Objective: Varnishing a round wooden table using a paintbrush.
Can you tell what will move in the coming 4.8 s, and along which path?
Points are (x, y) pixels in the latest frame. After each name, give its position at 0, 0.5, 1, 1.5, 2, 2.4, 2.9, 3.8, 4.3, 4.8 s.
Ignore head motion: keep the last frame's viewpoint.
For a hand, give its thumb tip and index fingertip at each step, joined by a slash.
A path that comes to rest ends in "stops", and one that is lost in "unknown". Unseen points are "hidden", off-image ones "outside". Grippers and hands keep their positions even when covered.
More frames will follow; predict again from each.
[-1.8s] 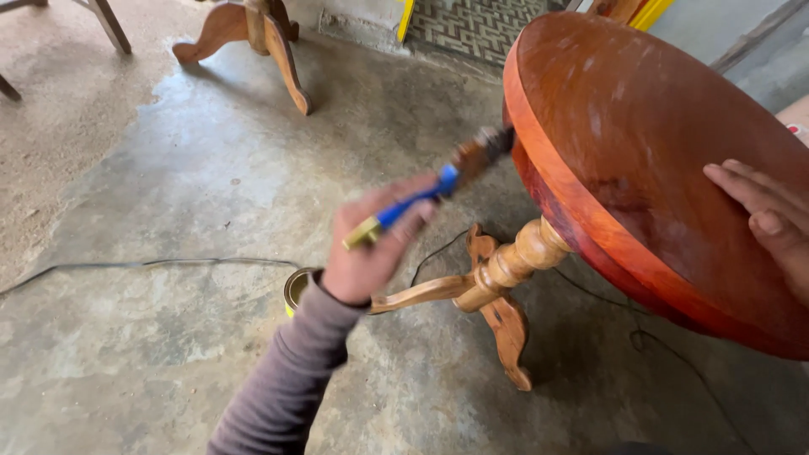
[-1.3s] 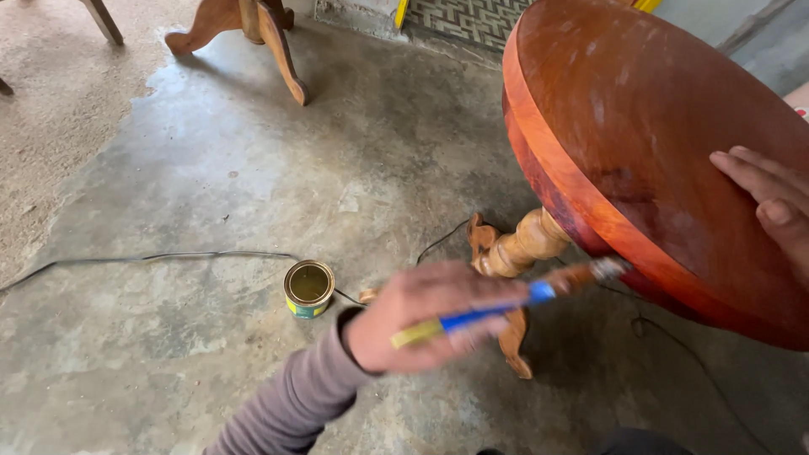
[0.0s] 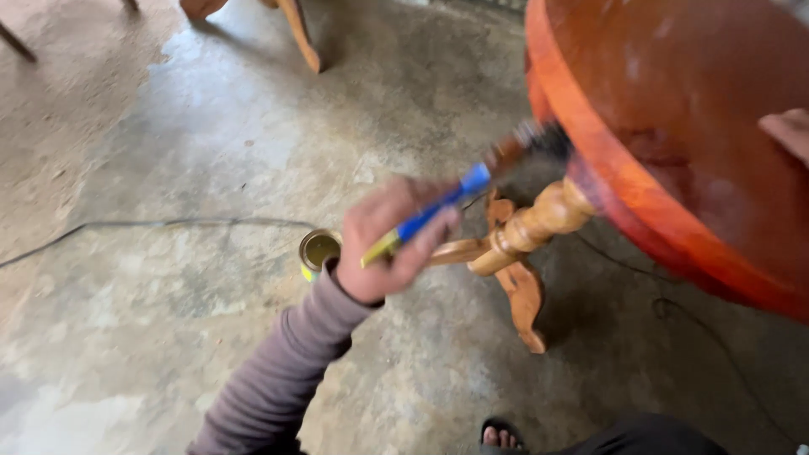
blue and yellow handled paintbrush: (470, 185) (329, 201) (283, 250) (245, 252) (80, 123) hidden hidden outside outside outside
green and yellow varnish can: (319, 254) (319, 254) (353, 236) (346, 181) outside hidden hidden outside hidden hidden
left hand: (447, 215)/(444, 185) (337, 202)/(333, 193) (354, 267)/(321, 227) (329, 256)/(294, 216) (340, 201)/(262, 77) unknown

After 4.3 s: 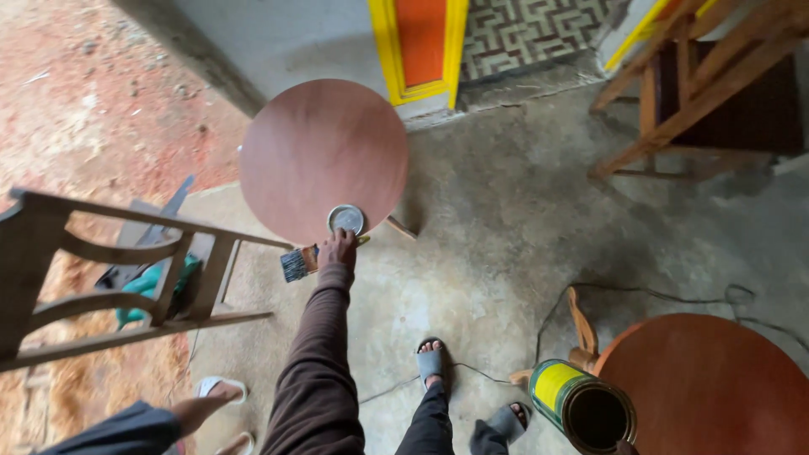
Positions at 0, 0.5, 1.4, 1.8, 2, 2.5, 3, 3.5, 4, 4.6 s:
blue and yellow handled paintbrush: (313, 257) (350, 257) (625, 351) (609, 351) (534, 342) (442, 343) (338, 325) (305, 314) (340, 318) (379, 342)
green and yellow varnish can: hidden hidden outside outside outside (601, 399) (520, 301) (475, 219) (438, 177) (432, 198)
round metal can lid: (345, 220) (397, 235) (713, 395) (732, 445) stops
matte pinkish round pedestal table: (324, 162) (324, 162) (324, 162) (324, 162) (324, 162) (324, 162) (324, 162) (301, 219) (283, 226) (305, 255)
left hand: (352, 240)/(349, 235) (395, 258)/(393, 254) (644, 400)/(648, 397) (643, 388)/(643, 382) (583, 367)/(578, 360) (492, 335)/(487, 325) (361, 301)/(359, 301) (311, 299)/(312, 309) (296, 303)/(313, 304) (336, 331)/(350, 331)

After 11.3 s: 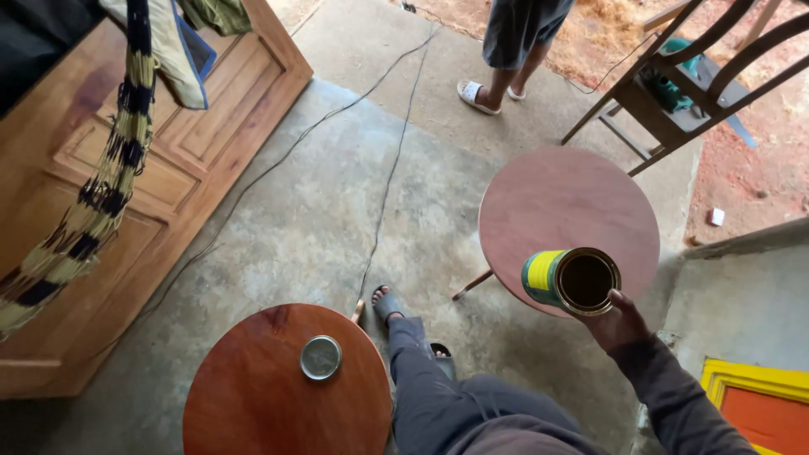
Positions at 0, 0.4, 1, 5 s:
blue and yellow handled paintbrush: hidden hidden outside (248, 371)
green and yellow varnish can: (571, 281) (584, 271) (578, 267) (625, 315)
glossy red-brown round pedestal table: (287, 389) (304, 412) (323, 436) (381, 396)
right hand: (612, 294)/(582, 276) (626, 275)/(590, 256) (618, 266)/(580, 247) (658, 346)/(661, 307)

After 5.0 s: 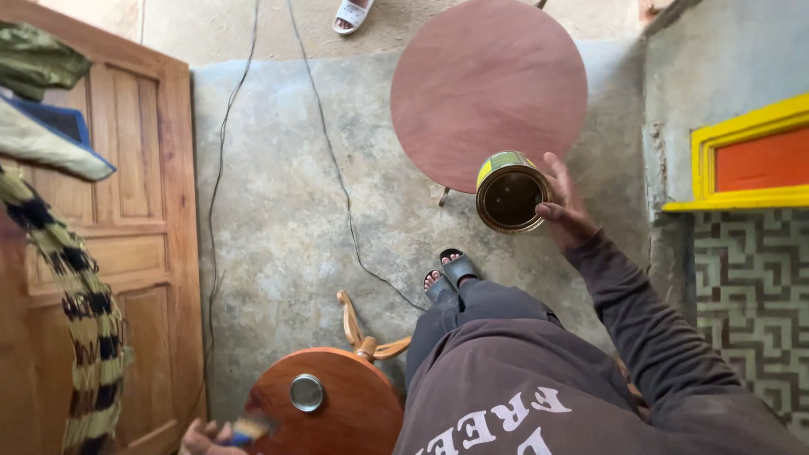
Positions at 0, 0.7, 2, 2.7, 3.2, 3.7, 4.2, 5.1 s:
blue and yellow handled paintbrush: (238, 437) (404, 241) (655, 158) (656, 163) (651, 155) (645, 149) (643, 153) (540, 189)
green and yellow varnish can: (512, 192) (573, 170) (617, 138) (619, 143) (610, 137) (609, 133) (606, 145) (610, 143)
left hand: (184, 434)/(198, 422) (389, 252)/(384, 243) (667, 186)/(652, 161) (675, 169)/(658, 149) (660, 171)/(649, 137) (652, 168)/(641, 135) (654, 168)/(647, 144) (505, 205)/(515, 198)
right hand: (543, 209)/(550, 156) (616, 193)/(619, 131) (686, 137)/(633, 84) (690, 141)/(630, 87) (679, 138)/(620, 87) (678, 139)/(619, 83) (669, 143)/(617, 93) (665, 137)/(618, 101)

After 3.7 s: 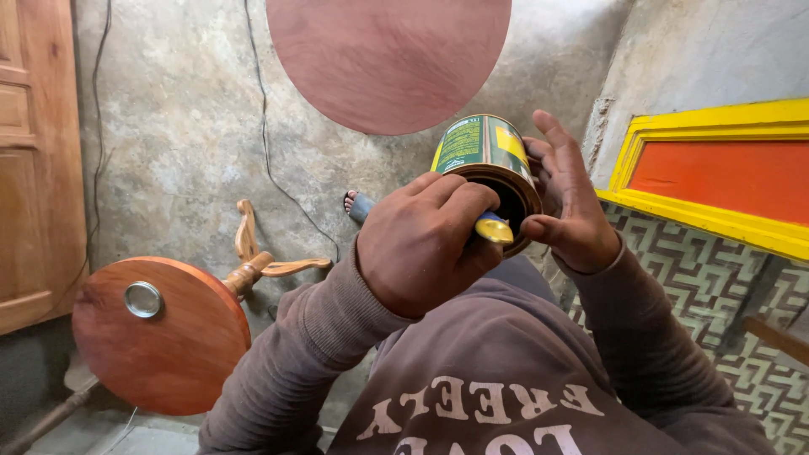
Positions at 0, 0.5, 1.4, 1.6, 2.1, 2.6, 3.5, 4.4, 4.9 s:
blue and yellow handled paintbrush: (490, 225) (452, 240) (401, 207) (409, 208) (429, 204) (416, 174) (415, 97) (489, 115) (374, 77)
green and yellow varnish can: (487, 177) (488, 187) (507, 183) (507, 181) (510, 171) (507, 157) (591, 199) stops
left hand: (491, 251)/(490, 205) (457, 265)/(458, 231) (343, 211)/(365, 206) (355, 209)/(375, 207) (373, 204)/(396, 204) (368, 171)/(388, 175) (407, 86)/(408, 91) (496, 117)/(488, 111) (380, 77)/(372, 76)
right hand: (537, 229)/(543, 111) (539, 223)/(545, 121) (555, 209)/(553, 130) (556, 204)/(553, 132) (561, 193)/(552, 134) (551, 175)/(547, 126) (635, 230)/(619, 186) (631, 235)/(612, 197) (629, 230)/(611, 191)

